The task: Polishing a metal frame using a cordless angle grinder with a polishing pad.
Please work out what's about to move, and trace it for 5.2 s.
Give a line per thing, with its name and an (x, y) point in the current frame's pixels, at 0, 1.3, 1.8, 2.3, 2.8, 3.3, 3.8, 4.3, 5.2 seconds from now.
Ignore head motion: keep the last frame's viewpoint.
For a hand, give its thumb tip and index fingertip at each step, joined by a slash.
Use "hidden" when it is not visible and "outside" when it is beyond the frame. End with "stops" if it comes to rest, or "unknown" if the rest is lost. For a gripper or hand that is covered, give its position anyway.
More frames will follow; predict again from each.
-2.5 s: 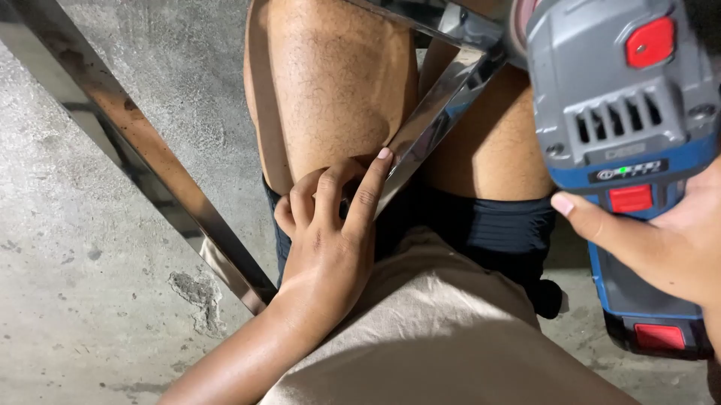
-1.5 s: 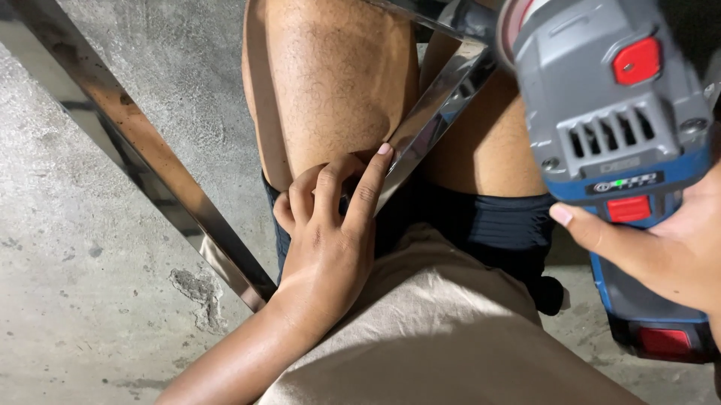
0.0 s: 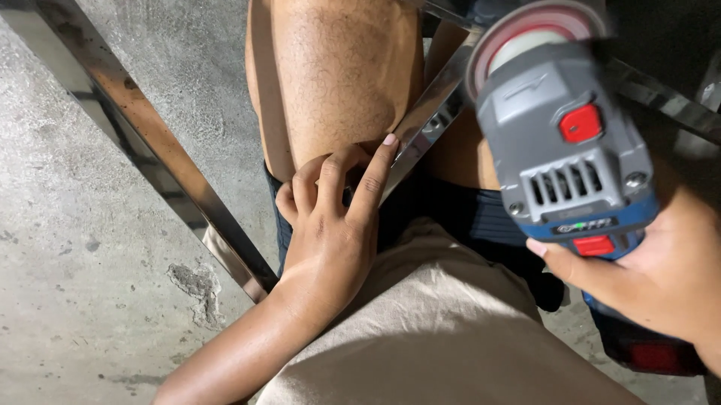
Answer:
blue and gray cordless angle grinder: (580, 214) (595, 205) (593, 219) (652, 197) (596, 202) (573, 209) (560, 220) (576, 203) (583, 199)
right hand: (546, 254)/(552, 213) (556, 244)/(560, 200) (553, 263)/(558, 216) (692, 242)/(623, 133) (628, 225)/(577, 146) (593, 233)/(548, 173) (581, 242)/(536, 162) (596, 226)/(555, 167) (609, 220)/(557, 176)

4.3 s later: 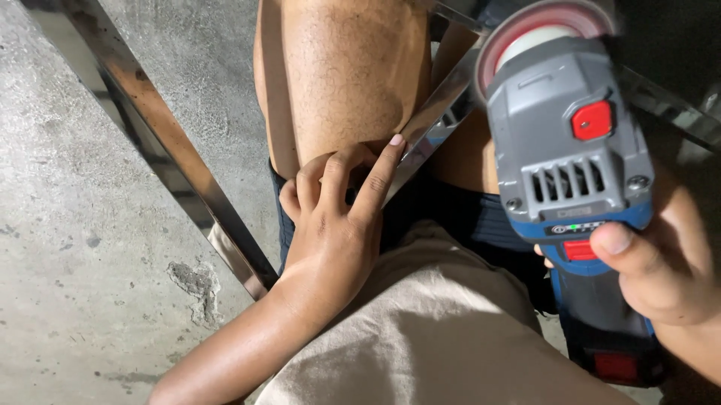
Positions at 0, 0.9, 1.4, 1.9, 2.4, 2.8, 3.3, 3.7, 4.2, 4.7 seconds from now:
blue and gray cordless angle grinder: (577, 211) (583, 208) (567, 225) (584, 209) (604, 189) (578, 210) (568, 213) (560, 222) (659, 235) outside
shiny steel tube frame: (446, 101) (445, 102) (438, 110) (446, 104) (449, 101) (442, 105) (436, 110) (434, 111) (456, 96) (452, 93)
left hand: (372, 194)/(396, 139) (370, 191)/(393, 137) (369, 193)/(394, 139) (369, 194)/(395, 139) (367, 193)/(393, 137) (366, 191)/(392, 136) (365, 190)/(392, 135) (366, 191)/(392, 136) (368, 195)/(393, 138) (373, 213)/(389, 141)
right hand: (596, 234)/(557, 175) (609, 229)/(558, 184) (592, 249)/(549, 160) (613, 232)/(557, 179) (631, 211)/(585, 161) (607, 228)/(551, 201) (599, 233)/(547, 171) (591, 245)/(547, 154) (686, 277)/(637, 183) outside

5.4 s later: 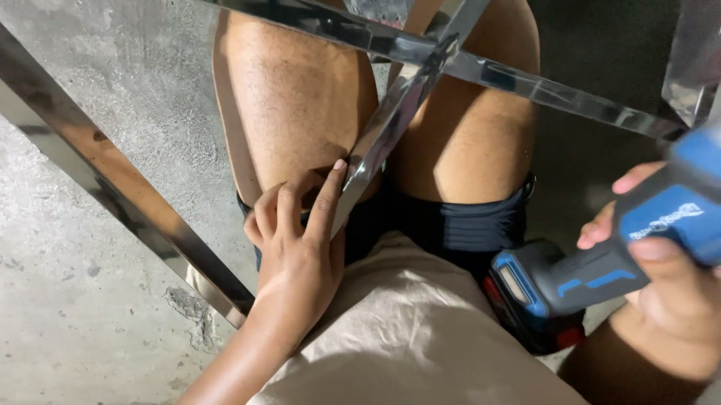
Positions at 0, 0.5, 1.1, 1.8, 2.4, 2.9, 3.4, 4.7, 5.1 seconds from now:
blue and gray cordless angle grinder: (659, 231) (568, 201) (553, 201) (560, 198) (561, 201) (556, 206) (611, 190) (540, 180) (537, 180)
right hand: (639, 243)/(650, 176) (513, 235)/(556, 188) (508, 224)/(553, 179) (515, 223)/(548, 182) (514, 226)/(545, 189) (509, 233)/(529, 191) (614, 230)/(578, 157) (545, 205)/(509, 155) (535, 213)/(513, 159)

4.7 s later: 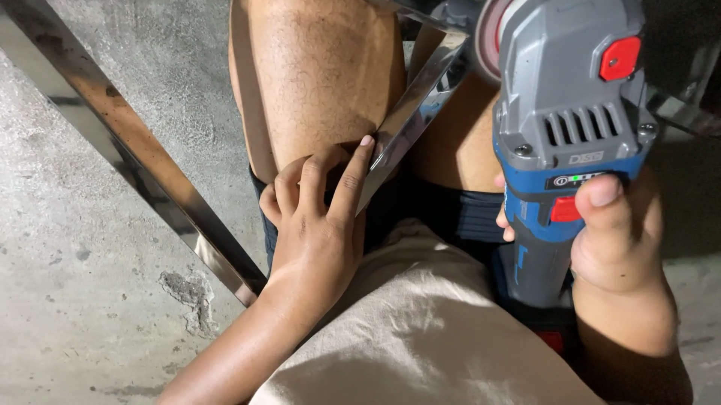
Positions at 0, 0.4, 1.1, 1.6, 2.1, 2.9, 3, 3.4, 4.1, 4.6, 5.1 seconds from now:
blue and gray cordless angle grinder: (575, 163) (570, 163) (619, 189) (620, 192) (592, 141) (564, 151) (563, 149) (566, 150) (582, 145) (593, 138) (579, 144)
shiny steel tube frame: (424, 92) (423, 93) (415, 73) (408, 64) (416, 59) (421, 66) (419, 68) (422, 70) stops
left hand: (354, 204)/(365, 138) (353, 207)/(365, 139) (343, 186)/(355, 127) (327, 177)/(343, 113) (342, 172)/(351, 109) (343, 182)/(356, 117) (340, 180)/(349, 119) (344, 179)/(352, 124) (350, 179)/(357, 116) stops
right hand: (586, 185)/(537, 140) (572, 194)/(541, 144) (709, 222)/(592, 142) (695, 229)/(607, 126) (645, 151)/(553, 108) (597, 165)/(534, 125) (595, 160)/(533, 130) (594, 160)/(536, 122) (609, 155)/(577, 99) (622, 134)/(587, 76) (609, 145)/(571, 106)

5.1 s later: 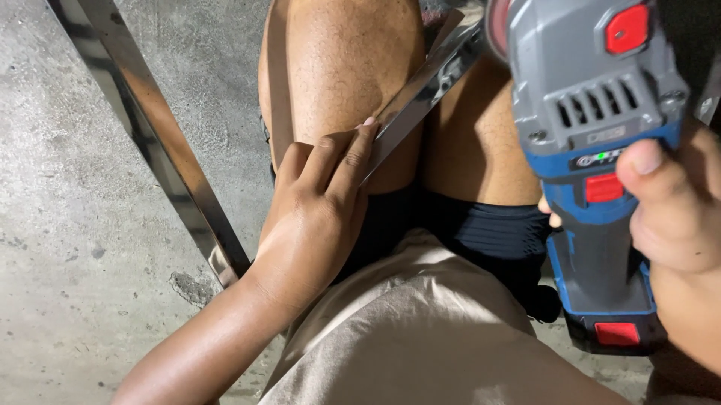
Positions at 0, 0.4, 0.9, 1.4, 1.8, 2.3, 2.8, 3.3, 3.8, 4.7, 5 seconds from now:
blue and gray cordless angle grinder: (597, 152) (578, 167) (594, 156) (583, 165) (556, 182) (589, 163) (587, 162) (562, 183) (571, 173) (569, 176) (609, 151)
shiny steel tube frame: (437, 74) (434, 76) (434, 76) (431, 78) (424, 85) (434, 76) (432, 77) (423, 87) (429, 79) (427, 82) (436, 75)
right hand: (630, 153)/(590, 112) (605, 176)/(573, 136) (618, 159)/(580, 115) (609, 172)/(574, 123) (579, 198)/(541, 156) (616, 168)/(581, 129) (599, 184)/(556, 149) (592, 197)/(550, 152) (598, 184)/(567, 143) (595, 189)/(539, 145) (632, 149)/(591, 102)

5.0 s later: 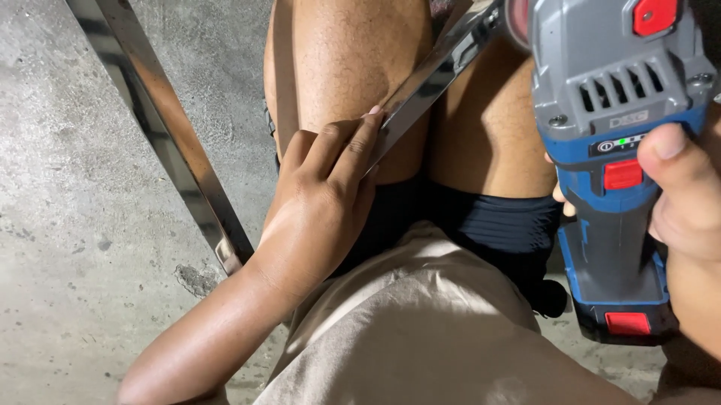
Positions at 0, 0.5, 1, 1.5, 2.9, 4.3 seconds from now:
blue and gray cordless angle grinder: (622, 144) (578, 167) (563, 175) (582, 160) (575, 163) (561, 167)
shiny steel tube frame: (442, 65) (434, 71) (428, 80) (436, 72) (429, 77) (430, 77)
right hand: (646, 142)/(603, 92) (604, 178)/(565, 141) (589, 192)/(545, 130) (605, 168)/(571, 125) (598, 169)/(559, 125) (584, 178)/(547, 135)

